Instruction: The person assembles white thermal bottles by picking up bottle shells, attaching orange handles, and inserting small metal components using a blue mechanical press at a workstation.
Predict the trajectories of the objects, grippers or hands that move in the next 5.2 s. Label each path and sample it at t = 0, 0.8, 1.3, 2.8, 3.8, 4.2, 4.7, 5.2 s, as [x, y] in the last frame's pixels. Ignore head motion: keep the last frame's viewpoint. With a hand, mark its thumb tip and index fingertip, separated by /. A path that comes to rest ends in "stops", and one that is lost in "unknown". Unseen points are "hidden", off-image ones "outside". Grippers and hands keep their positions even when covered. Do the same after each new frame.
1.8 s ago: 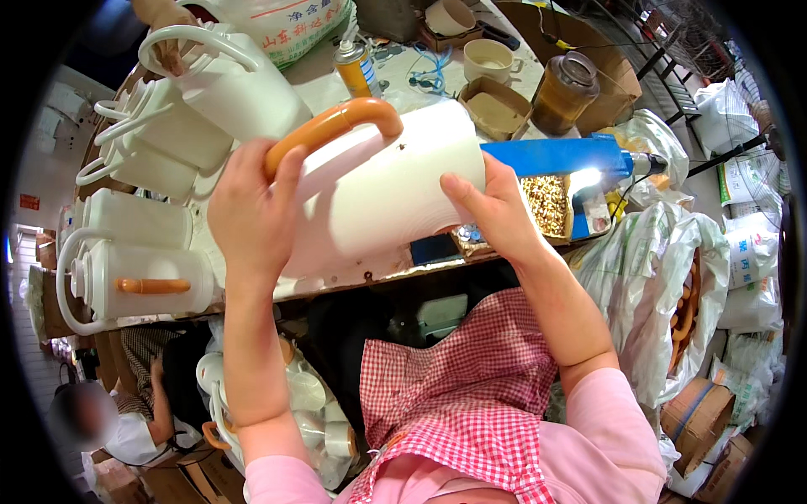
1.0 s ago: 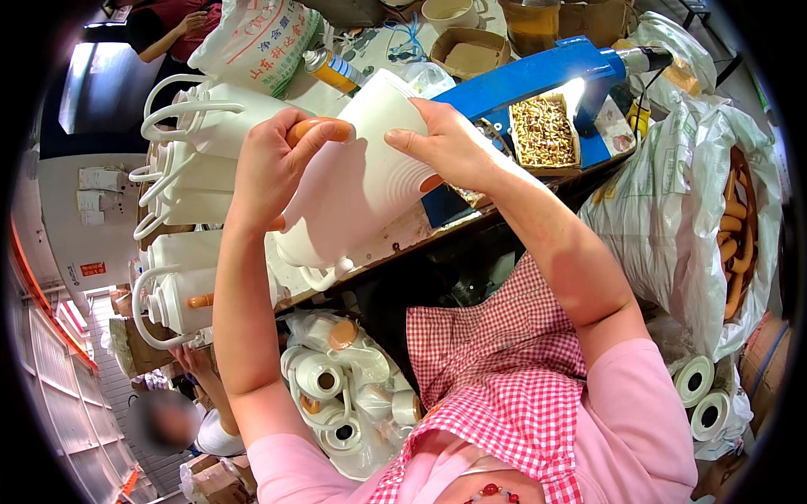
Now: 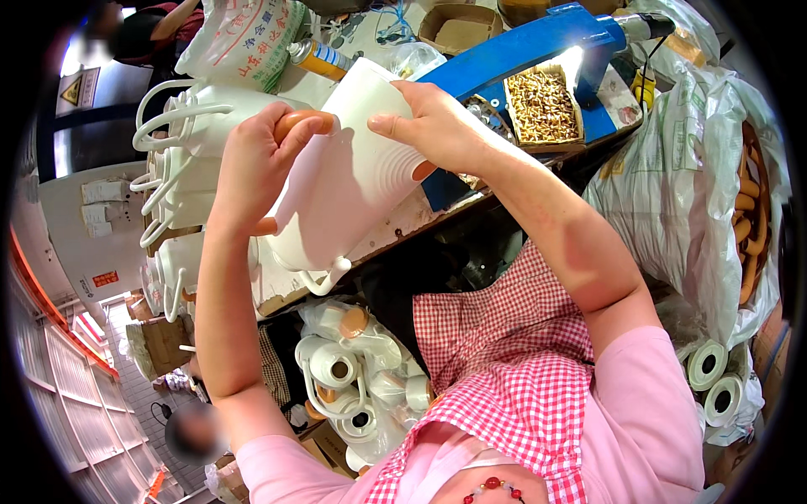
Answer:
white bottle shell with orange handle: [347, 170] [341, 172] [344, 172] [515, 286] [494, 292] [497, 296] [500, 293] [295, 281]
white round bottle base cap: hidden hidden hidden hidden [543, 183] [572, 204] [585, 198] [359, 244]
left hand: [312, 115]/[302, 125] [308, 112]/[305, 127] [326, 122]/[301, 135] [459, 358]/[449, 339] [457, 361]/[437, 329] [461, 369]/[450, 336] [478, 372]/[456, 345] [240, 339]/[230, 329]
right hand: [372, 118]/[374, 105] [366, 120]/[373, 108] [371, 119]/[375, 112] [647, 391]/[661, 385] [552, 292]/[549, 228] [560, 303]/[550, 247] [587, 148]/[568, 140] [582, 141]/[552, 157]

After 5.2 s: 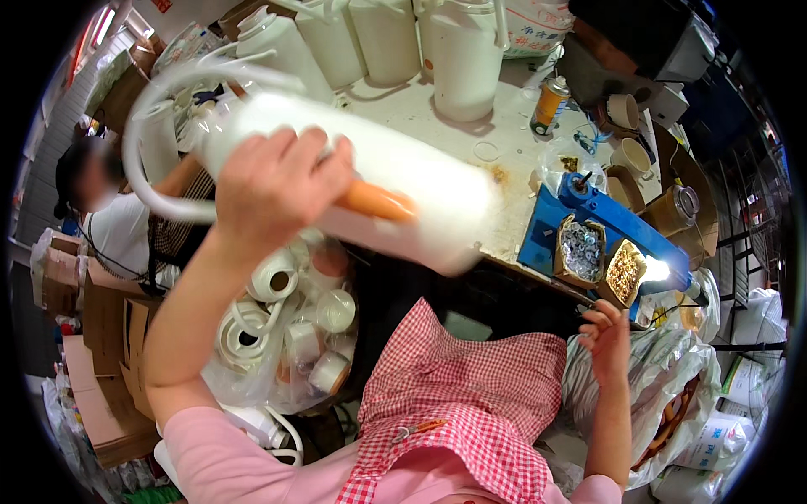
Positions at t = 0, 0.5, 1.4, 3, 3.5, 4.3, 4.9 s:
white bottle shell with orange handle: [353, 183] [265, 86] [271, 108] stops
white round bottle base cap: [469, 224] [395, 186] [315, 151] stops
white bottle shell without side handle: [465, 63] [465, 63] [420, 290] [475, 342] stops
left hand: [326, 168]/[337, 149] [340, 127]/[356, 105] [298, 200]/[298, 180] [411, 313]/[413, 279] [413, 314]/[412, 279] [421, 304]/[408, 275] [422, 304]/[411, 273]
right hand: [625, 307]/[598, 300] [565, 326]/[561, 320] [518, 322]/[505, 315] [605, 194]/[605, 188] [586, 171]/[581, 168] [571, 246]/[571, 243] [596, 179]/[601, 174]

